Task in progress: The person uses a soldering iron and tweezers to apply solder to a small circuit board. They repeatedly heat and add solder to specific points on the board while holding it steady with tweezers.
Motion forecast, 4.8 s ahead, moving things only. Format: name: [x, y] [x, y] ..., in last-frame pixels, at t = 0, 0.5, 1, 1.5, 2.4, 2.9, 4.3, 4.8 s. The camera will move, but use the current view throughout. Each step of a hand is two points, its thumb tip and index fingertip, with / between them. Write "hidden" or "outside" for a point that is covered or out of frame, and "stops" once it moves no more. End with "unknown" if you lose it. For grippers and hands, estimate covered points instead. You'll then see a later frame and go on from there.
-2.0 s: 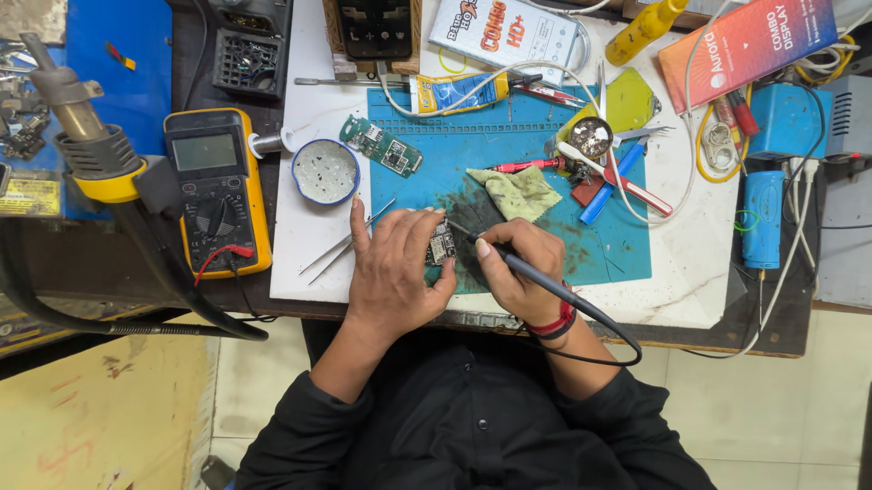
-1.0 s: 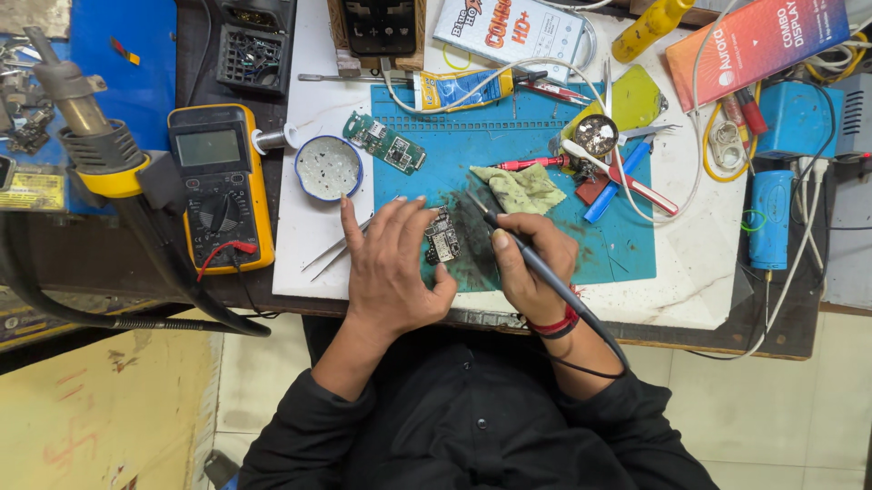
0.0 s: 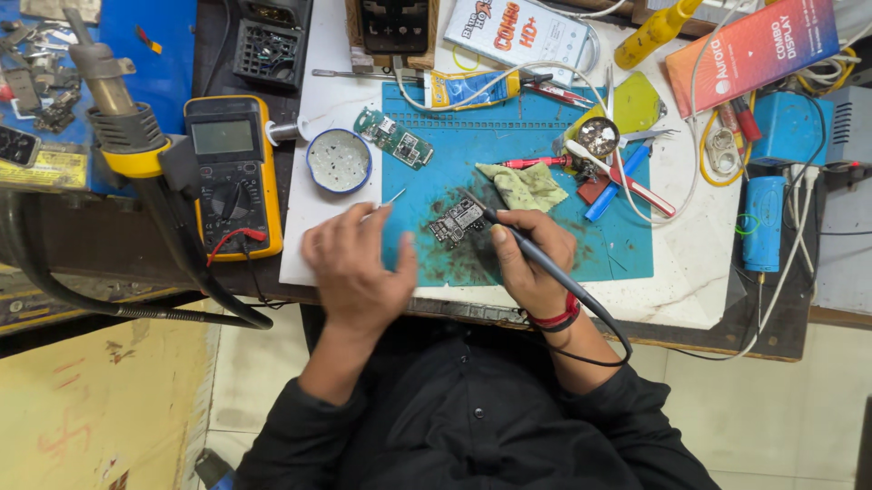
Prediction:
black soldering iron: [527, 246] [483, 253] [482, 255] [485, 247] [516, 244] [510, 259] [510, 260] [504, 249]
metal tweezers: [371, 214] [335, 233] [305, 189] [312, 172] [375, 215] [378, 218] stops
left hand: [409, 236]/[385, 206] [338, 227]/[331, 219] [326, 177]/[316, 165] [330, 165]/[322, 160] [399, 218]/[390, 211] [408, 218]/[400, 213] stops
right hand: [496, 227]/[502, 213] [462, 250]/[463, 209] [451, 249]/[462, 209] [455, 241]/[464, 203] [488, 221]/[500, 202] [475, 233]/[479, 229] [468, 231]/[472, 230] [468, 226]/[481, 212]

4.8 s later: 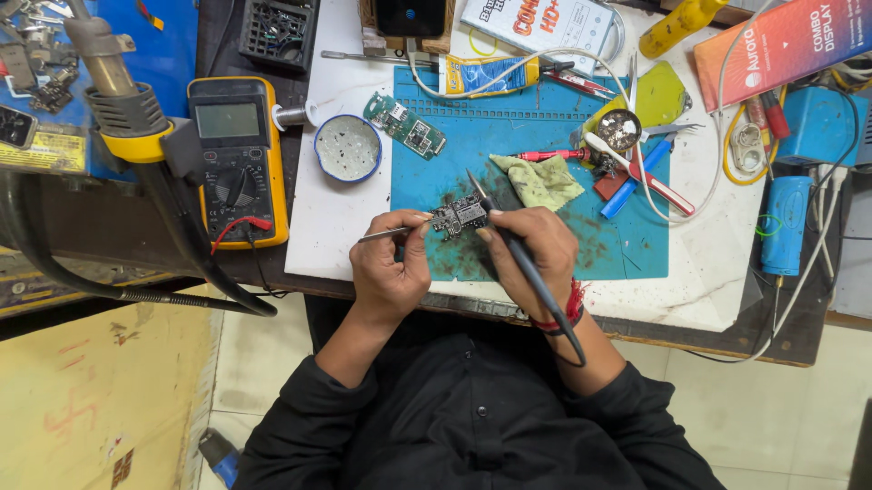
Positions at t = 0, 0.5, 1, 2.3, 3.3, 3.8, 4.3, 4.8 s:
black soldering iron: [520, 257] [517, 275] [526, 273] [539, 282] [521, 257] [516, 255] stops
metal tweezers: [395, 231] [401, 235] [403, 232] [376, 245] [387, 211] stops
left hand: [421, 224]/[415, 218] [427, 226]/[420, 220] [429, 223]/[423, 219] [407, 244]/[400, 230] [416, 208]/[404, 202] stops
right hand: [484, 231]/[498, 218] [474, 252]/[488, 241] [485, 246]/[493, 242] [502, 252]/[509, 246] [482, 231]/[488, 231] [481, 231]/[485, 231] stops

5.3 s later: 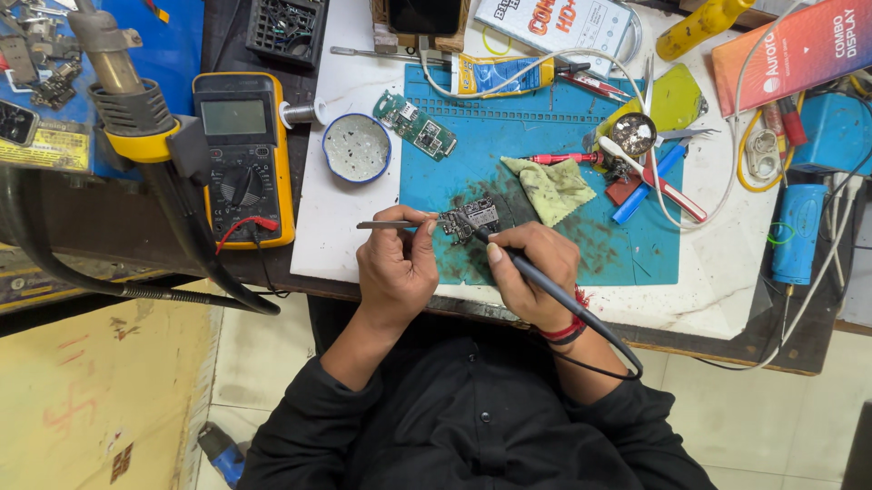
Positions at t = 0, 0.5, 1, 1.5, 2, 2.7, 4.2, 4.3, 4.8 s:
black soldering iron: [531, 272] [530, 272] [532, 275] [535, 273] [534, 278] [537, 277] [532, 284] [535, 284] [534, 291]

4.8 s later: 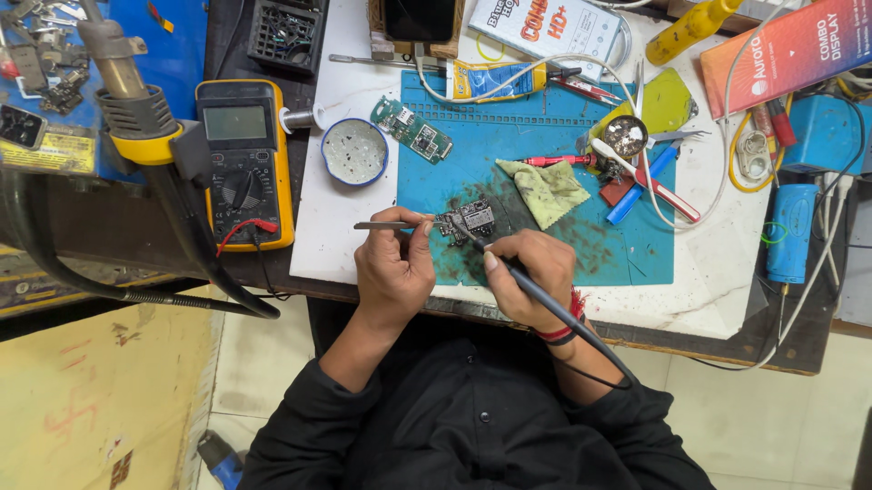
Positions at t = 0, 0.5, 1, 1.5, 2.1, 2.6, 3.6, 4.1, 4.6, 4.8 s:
black soldering iron: [526, 283] [525, 303] [497, 279] [505, 269] [528, 274] [513, 281] stops
right hand: [489, 254]/[492, 250] [485, 264]/[483, 246] [474, 253]/[476, 229] [475, 241]/[485, 218] [492, 242]/[501, 235] [480, 255]/[487, 251] stops

